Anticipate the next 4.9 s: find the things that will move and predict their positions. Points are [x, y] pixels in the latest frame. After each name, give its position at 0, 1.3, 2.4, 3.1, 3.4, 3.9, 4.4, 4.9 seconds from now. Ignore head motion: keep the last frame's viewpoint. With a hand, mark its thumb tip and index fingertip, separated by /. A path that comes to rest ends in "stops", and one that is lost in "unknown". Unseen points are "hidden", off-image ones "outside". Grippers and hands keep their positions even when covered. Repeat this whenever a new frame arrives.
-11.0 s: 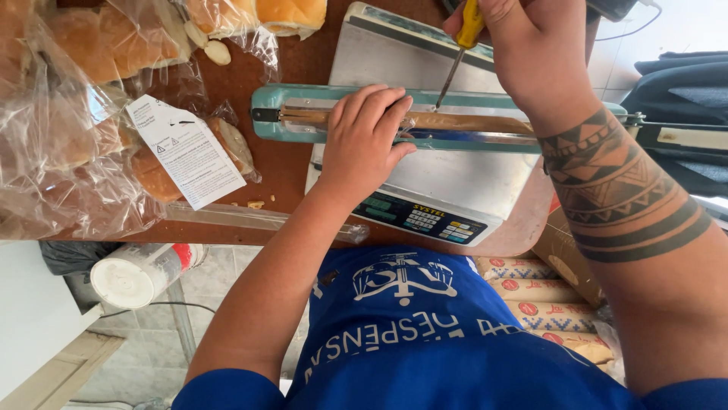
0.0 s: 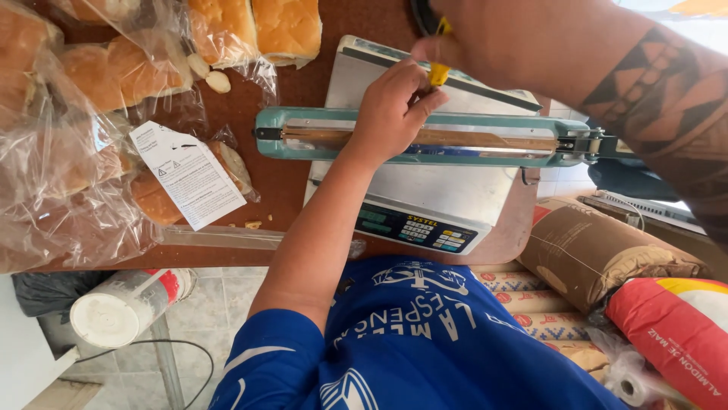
yellow-handled screwdriver: [437, 75] [442, 74] [541, 228] [507, 243] [506, 236] [503, 237] [435, 217] [431, 215]
left hand: [445, 93]/[430, 96] [450, 98]/[425, 107] [432, 127]/[430, 131] [423, 151]/[418, 148] [423, 150]/[417, 151] [408, 160]/[425, 122] [411, 159]/[416, 117] [411, 159]/[415, 115]
right hand: [426, 52]/[454, 33] [430, 38]/[459, 29] [592, 196]/[578, 209] [550, 207]/[540, 219] [547, 206]/[538, 217] [497, 270]/[483, 252] [440, 238]/[442, 199] [427, 239]/[433, 202]

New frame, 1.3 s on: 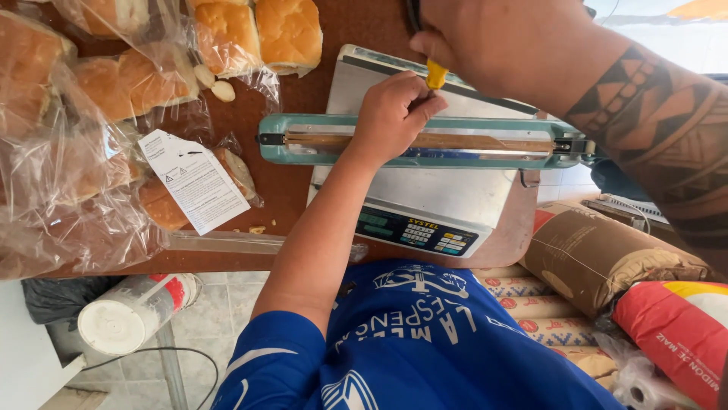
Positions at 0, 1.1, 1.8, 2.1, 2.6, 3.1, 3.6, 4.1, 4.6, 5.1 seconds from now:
yellow-handled screwdriver: [435, 77] [538, 227] [506, 243] [505, 237] [500, 237] [432, 217] [427, 215] [427, 215] [439, 208] [442, 214]
left hand: [443, 101]/[420, 110] [426, 129]/[424, 133] [420, 154]/[414, 150] [420, 153]/[414, 154] [405, 162]/[420, 125] [408, 162]/[412, 121] stops
right hand: [421, 44]/[448, 34] [587, 194]/[574, 207] [547, 206]/[538, 218] [544, 206]/[536, 217] [495, 269]/[481, 252] [436, 237]/[438, 200] [424, 238]/[430, 202] [428, 237]/[427, 204] [441, 223]/[448, 201] [441, 235]/[456, 208]

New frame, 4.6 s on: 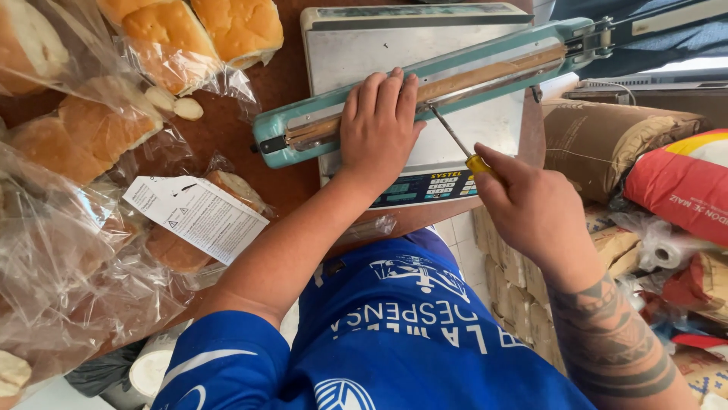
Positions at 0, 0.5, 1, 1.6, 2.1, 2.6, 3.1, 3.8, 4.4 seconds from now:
yellow-handled screwdriver: [473, 161] [479, 166] [474, 162] [474, 162] [473, 154] [469, 148] [461, 146] [468, 155] [472, 155]
left hand: [423, 121]/[414, 78] [422, 122]/[412, 80] [421, 121]/[412, 80] [421, 122]/[411, 80] [419, 122]/[409, 81] [420, 122]/[409, 81] [421, 123]/[426, 93] [450, 124]/[464, 142] [457, 128]/[473, 143]
right hand: [482, 176]/[477, 150] [486, 188]/[491, 155] [482, 184]/[485, 153] [484, 183]/[486, 152] [484, 171]/[511, 175] [493, 166]/[486, 150] [485, 164]/[482, 176] [488, 176]/[487, 163] [483, 180]/[485, 159]

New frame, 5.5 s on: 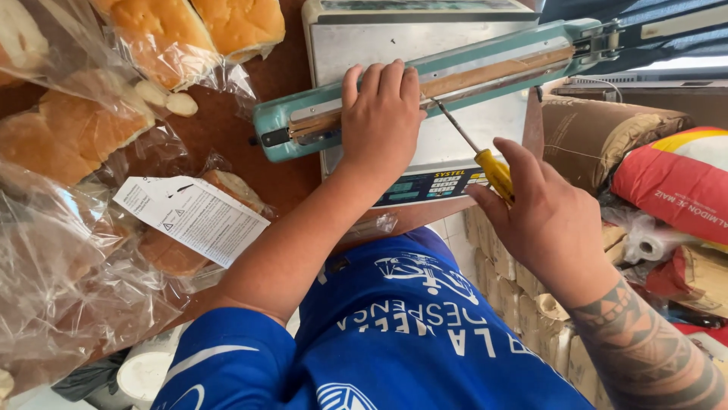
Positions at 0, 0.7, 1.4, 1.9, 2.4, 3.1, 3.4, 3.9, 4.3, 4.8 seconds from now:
yellow-handled screwdriver: [482, 156] [479, 155] [475, 157] [480, 149] [482, 158] [480, 151] [474, 139] [464, 130] [490, 144] [528, 198]
teal impulse heat sealer: [442, 88] [451, 85] [453, 83] [454, 83] [455, 83] [457, 83] [454, 84] [455, 82] stops
left hand: [421, 111]/[413, 73] [439, 111]/[447, 96] [445, 115]/[436, 113] [440, 103]/[428, 111] [427, 98]/[445, 95] [422, 106]/[440, 100] [424, 103]/[440, 99] [430, 98]/[436, 98] [432, 100]/[434, 102] [436, 90]/[432, 88]
right hand: [477, 189]/[499, 147] [471, 169]/[503, 167] [478, 181]/[482, 157] [486, 187]/[509, 146] [480, 181]/[514, 137] [480, 161]/[498, 127] [501, 168]/[493, 163] [491, 161]/[486, 159] [505, 169]/[500, 163] [529, 208]/[530, 192]

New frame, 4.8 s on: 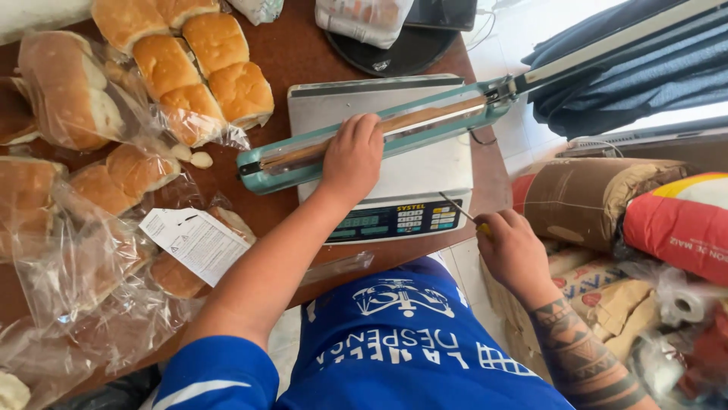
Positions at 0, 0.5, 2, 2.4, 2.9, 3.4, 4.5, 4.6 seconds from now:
yellow-handled screwdriver: [479, 225] [511, 187] [413, 220] [358, 243] [338, 242] [343, 234] [307, 197] [299, 196]
teal impulse heat sealer: [392, 128] [394, 127] [392, 125] [366, 136] [342, 136] [306, 140] stops
left hand: [377, 136]/[373, 135] [373, 138]/[371, 148] [278, 199]/[244, 166] [269, 204]/[239, 172] [253, 198]/[243, 183] [266, 200]/[241, 176] [277, 199]/[244, 163] [279, 200]/[244, 163]
right hand: [481, 235]/[480, 220] [514, 191]/[507, 182] [432, 237]/[420, 219] [371, 269]/[368, 244] [348, 265]/[347, 242] [348, 254]/[358, 232] [322, 217]/[310, 184] [315, 214]/[301, 182]

